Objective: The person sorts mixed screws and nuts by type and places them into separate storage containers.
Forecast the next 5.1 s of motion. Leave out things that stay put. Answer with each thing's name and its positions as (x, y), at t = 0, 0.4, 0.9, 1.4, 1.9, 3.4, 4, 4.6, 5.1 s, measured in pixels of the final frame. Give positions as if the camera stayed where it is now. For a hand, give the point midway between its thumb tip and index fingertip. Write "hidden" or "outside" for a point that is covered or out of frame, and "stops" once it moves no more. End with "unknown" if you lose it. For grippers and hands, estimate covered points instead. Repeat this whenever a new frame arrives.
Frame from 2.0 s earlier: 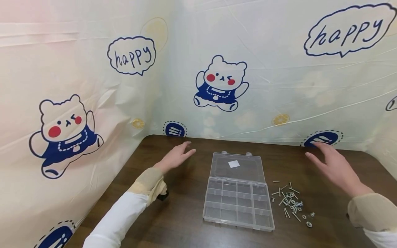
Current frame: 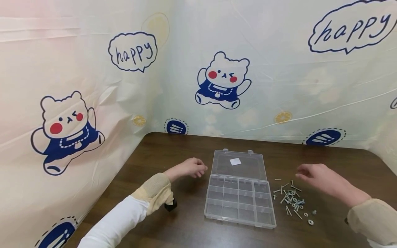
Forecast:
left hand: (200, 170) (202, 173) (204, 177) (205, 179) (208, 181) stops
right hand: (291, 175) (292, 176) (291, 177) (286, 179) (283, 180) (277, 196) (276, 201) stops

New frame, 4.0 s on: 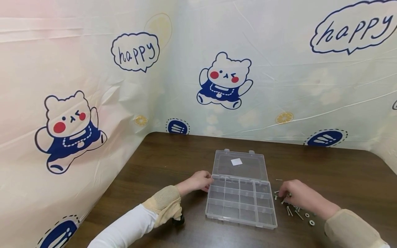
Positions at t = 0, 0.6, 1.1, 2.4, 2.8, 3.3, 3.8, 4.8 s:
long silver screw: (283, 201) (282, 201) (281, 200) (274, 173) (268, 174) (262, 181) (260, 185) (261, 188)
right hand: (278, 201) (277, 203) (278, 203) (271, 176) (265, 177) (258, 184) (256, 187) (260, 181)

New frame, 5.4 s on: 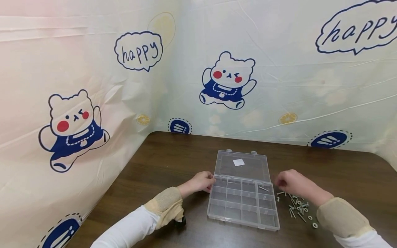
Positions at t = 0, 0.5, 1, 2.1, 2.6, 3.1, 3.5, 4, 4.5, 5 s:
long silver screw: (280, 193) (279, 193) (278, 193) (275, 178) (269, 175) (262, 179) (262, 182) (264, 189) stops
right hand: (273, 188) (274, 195) (274, 195) (270, 181) (265, 179) (257, 182) (256, 184) (262, 181) (271, 182) (276, 188)

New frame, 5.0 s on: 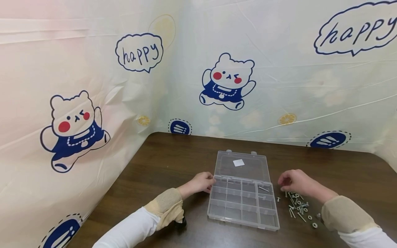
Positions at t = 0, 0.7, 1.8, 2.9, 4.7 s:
long silver screw: (286, 194) (286, 194) (281, 189) (266, 179) (262, 192)
right hand: (275, 188) (278, 195) (275, 191) (261, 181) (282, 194)

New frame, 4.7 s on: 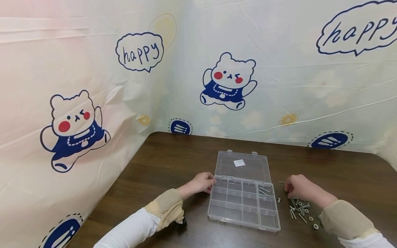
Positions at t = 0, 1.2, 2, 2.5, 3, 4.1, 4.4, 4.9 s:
long silver screw: (288, 192) (282, 180) (267, 175) (261, 186) (265, 192) stops
right hand: (283, 195) (279, 183) (262, 179) (257, 188) (265, 181) (289, 183) (292, 188) (293, 191)

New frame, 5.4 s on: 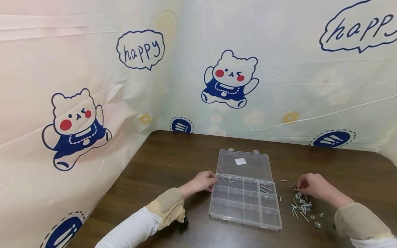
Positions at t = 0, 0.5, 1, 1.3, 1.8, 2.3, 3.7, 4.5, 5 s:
long silver screw: (299, 190) (299, 189) (296, 180) (292, 175) (280, 172) (268, 177) (266, 189) stops
right hand: (295, 191) (295, 190) (292, 183) (288, 177) (275, 174) (263, 180) (277, 191) (291, 209) (291, 211)

